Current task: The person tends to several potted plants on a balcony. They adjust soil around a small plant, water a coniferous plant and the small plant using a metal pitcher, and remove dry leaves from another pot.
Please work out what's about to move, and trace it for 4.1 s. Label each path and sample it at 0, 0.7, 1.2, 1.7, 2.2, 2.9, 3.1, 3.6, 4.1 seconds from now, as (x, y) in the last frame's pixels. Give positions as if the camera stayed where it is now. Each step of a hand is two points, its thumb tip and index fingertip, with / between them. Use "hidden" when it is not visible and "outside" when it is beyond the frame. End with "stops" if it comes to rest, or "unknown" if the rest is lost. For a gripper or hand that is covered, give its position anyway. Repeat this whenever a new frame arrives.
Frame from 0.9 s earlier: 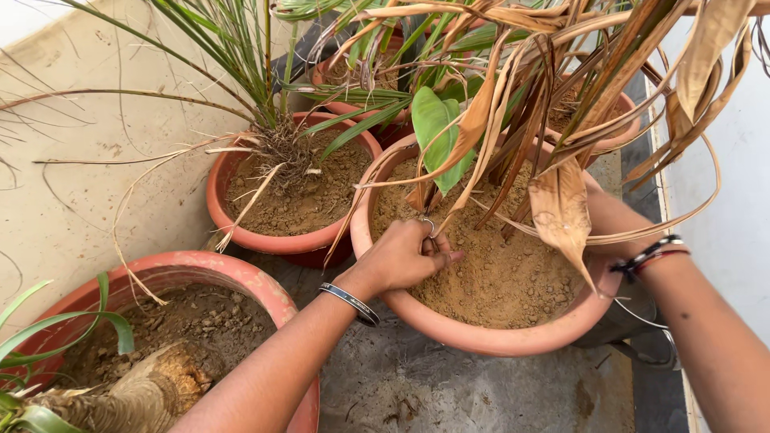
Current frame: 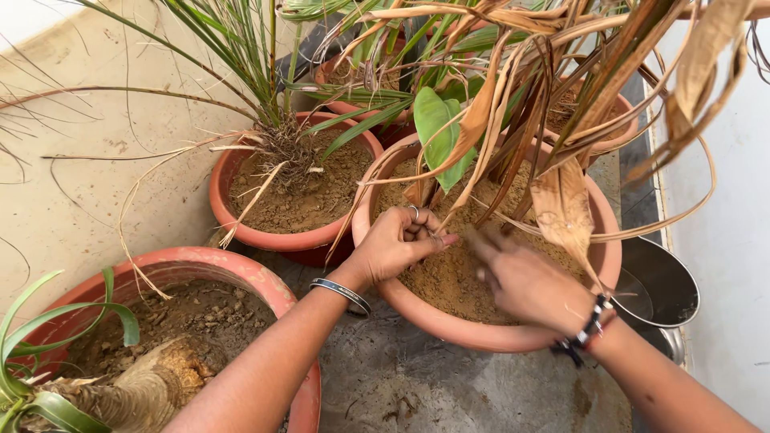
long dry orange-brown leaf: (474, 123) (496, 141) (478, 123) (488, 116) stops
left hand: (449, 245)/(438, 246) (424, 208)/(421, 202) (428, 208)/(427, 203) (455, 250)/(446, 250) (469, 270)/(442, 285) (447, 257)/(430, 265) (410, 226)/(400, 241) (400, 204)/(405, 209) (416, 208)/(414, 218)
right hand: (486, 277)/(470, 230) (438, 214)/(438, 215) (479, 257)/(453, 252) (484, 234)/(465, 216) (515, 268)/(502, 240) (473, 297)/(460, 288) (460, 265)/(440, 232) (419, 281)/(406, 268) (508, 263)/(480, 252)

